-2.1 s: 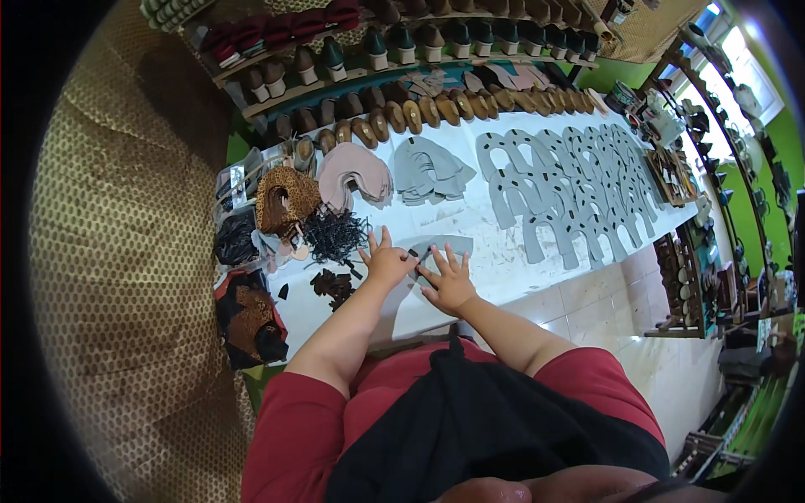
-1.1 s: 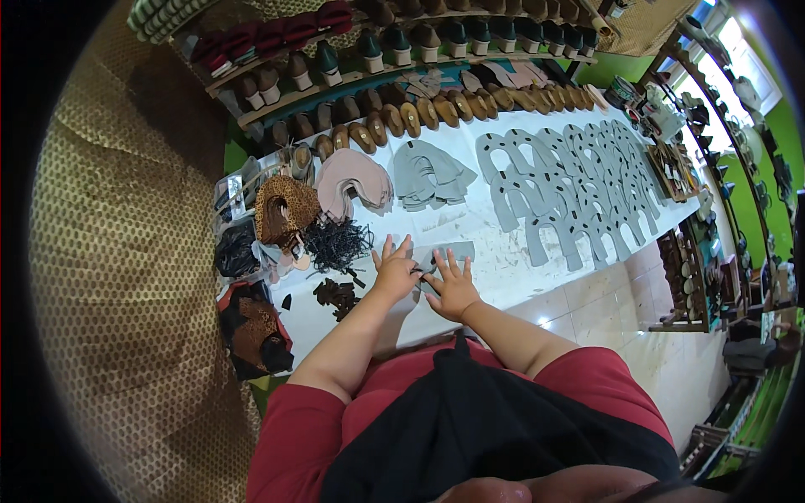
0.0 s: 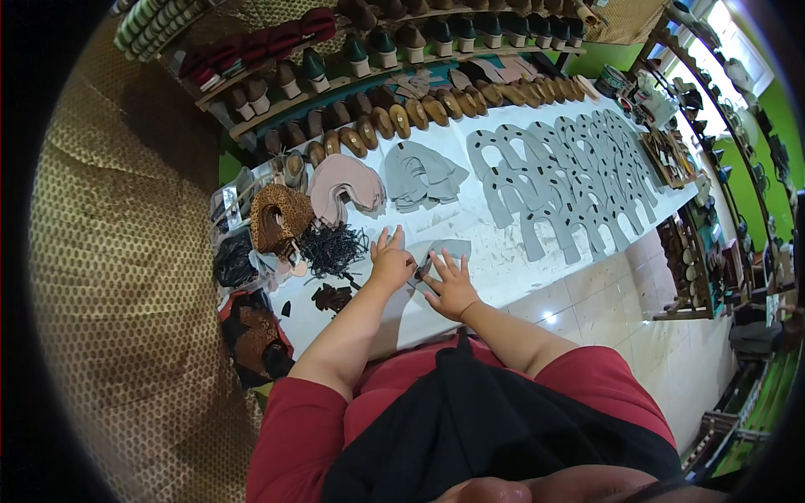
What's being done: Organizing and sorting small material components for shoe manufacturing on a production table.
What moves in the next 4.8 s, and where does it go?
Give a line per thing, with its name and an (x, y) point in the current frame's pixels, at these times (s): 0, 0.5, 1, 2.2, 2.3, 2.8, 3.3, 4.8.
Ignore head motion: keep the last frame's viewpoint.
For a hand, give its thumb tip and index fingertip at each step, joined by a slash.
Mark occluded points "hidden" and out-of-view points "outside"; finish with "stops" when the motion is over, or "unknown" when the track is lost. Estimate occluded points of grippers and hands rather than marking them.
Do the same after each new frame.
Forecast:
gray U-shaped shoe upper: (424, 254) (428, 254) (420, 254) (423, 245) (425, 244) (426, 242) (425, 243) (510, 226)
left hand: (413, 268)/(411, 265) (417, 271)/(414, 243) (391, 295)/(376, 263) (346, 352)/(323, 327) (346, 353)/(324, 327) (348, 355)/(327, 325) (348, 359)/(328, 326) (368, 336)/(327, 322)

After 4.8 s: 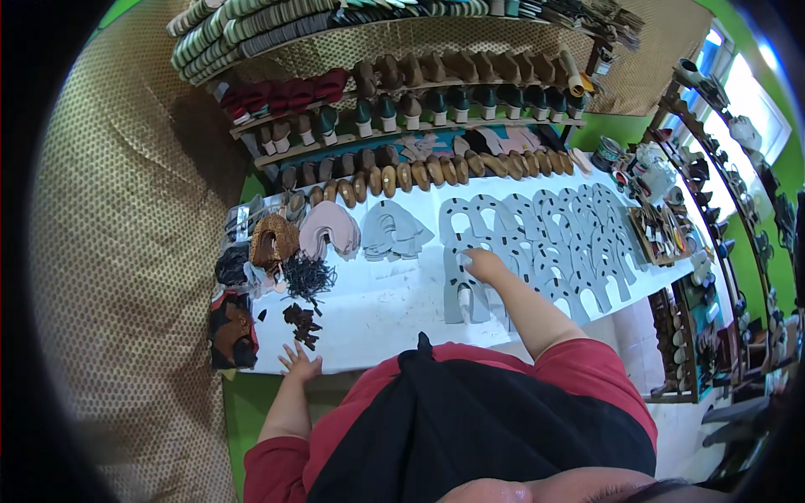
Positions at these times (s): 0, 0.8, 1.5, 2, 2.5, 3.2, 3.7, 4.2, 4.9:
gray U-shaped shoe upper: (464, 289) (456, 295) (452, 299) (437, 291) stops
gray U-shaped shoe upper: (391, 220) (391, 220) (391, 220) (391, 220) (391, 220) (385, 221) (377, 221) (355, 254) (352, 306)
right hand: (465, 267)/(463, 254) (461, 307)/(447, 288) (460, 316)/(443, 296) (453, 306)/(448, 280) (418, 250)/(422, 230) (398, 219)/(402, 211) (389, 217)/(389, 209) (370, 258)/(369, 256) (345, 321)/(343, 313)

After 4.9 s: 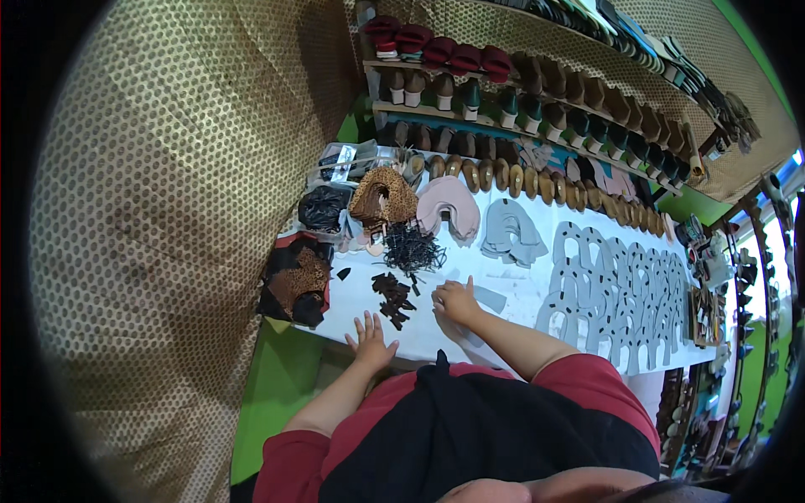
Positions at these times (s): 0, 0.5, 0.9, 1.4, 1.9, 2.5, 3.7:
gray U-shaped shoe upper: (465, 297) (461, 299) (461, 299) (457, 303) (461, 302) (473, 300) (482, 299)
small black strip: hidden hidden (449, 287) hidden hidden hidden (465, 301)
left hand: (398, 345)/(374, 314) (384, 348)/(379, 313) (384, 350)/(379, 311) (382, 349)/(378, 310) (392, 333)/(388, 305) (449, 306)/(441, 300) (459, 297)/(457, 296)
right hand: (437, 305)/(435, 296) (403, 297)/(402, 289) (448, 288)/(450, 286) (466, 294)/(465, 290) (470, 310)/(466, 296) stops

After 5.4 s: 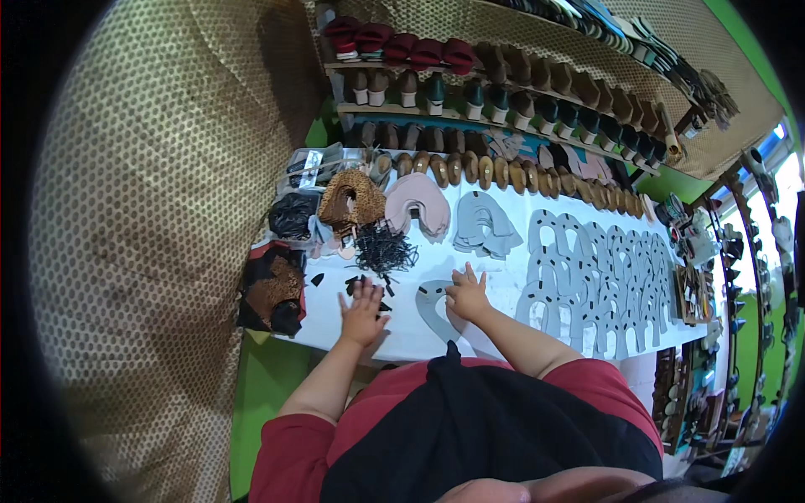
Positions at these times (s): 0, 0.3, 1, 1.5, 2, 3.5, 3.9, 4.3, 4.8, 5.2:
gray U-shaped shoe upper: (434, 299) (407, 298) (407, 298) (407, 298) (419, 293) (437, 286) (440, 284) (446, 287) stops
small black strip: hidden hidden hidden (439, 308) (431, 307) (421, 307) (422, 306) (425, 313) stops
left hand: (391, 320)/(383, 288) (343, 329)/(327, 301) (332, 329)/(325, 300) (361, 321)/(360, 291) unknown
right hand: (448, 302)/(442, 291) (402, 303)/(398, 292) (385, 297)/(385, 293) (439, 310)/(442, 311) (431, 312)/(432, 311) (428, 319)/(428, 307) (427, 322)/(429, 312) (429, 322)/(432, 318) stops

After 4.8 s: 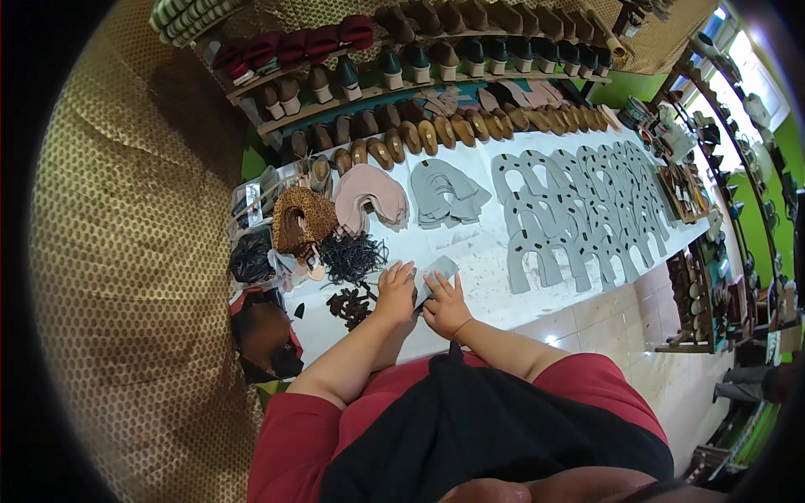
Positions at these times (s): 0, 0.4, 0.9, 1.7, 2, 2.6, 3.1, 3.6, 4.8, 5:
left hand: (413, 292)/(413, 286) (409, 287)/(410, 285) (413, 291)/(407, 287) (409, 292)/(404, 281) (420, 284)/(410, 264) (435, 295)/(429, 264) (357, 332)/(340, 301) unknown
right hand: (426, 312)/(430, 309) (426, 310)/(428, 307) (433, 304)/(432, 293) (449, 269)/(444, 261) (455, 280)/(451, 266) (458, 282)/(459, 253) (424, 309)/(417, 279) (432, 291)/(420, 274) (436, 295)/(413, 273) (437, 303)/(412, 275)

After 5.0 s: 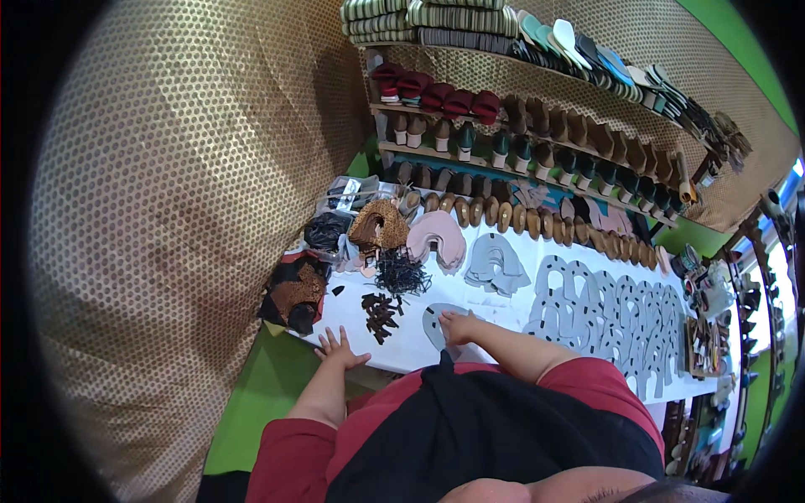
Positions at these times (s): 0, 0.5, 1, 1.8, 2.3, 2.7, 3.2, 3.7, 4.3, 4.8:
gray U-shaped shoe upper: (436, 319) (437, 318) (437, 320) (439, 321) (440, 321) (439, 320) (439, 328) (485, 328) (562, 339) (602, 315)
right hand: (447, 345)/(440, 315) (439, 346)/(433, 322) (441, 348)/(432, 320) (434, 352)/(428, 320) (433, 349)/(431, 315) (433, 333)/(429, 305) (447, 318)/(445, 313) (493, 331)/(496, 325) (579, 345)/(582, 336) (619, 320)/(620, 313)

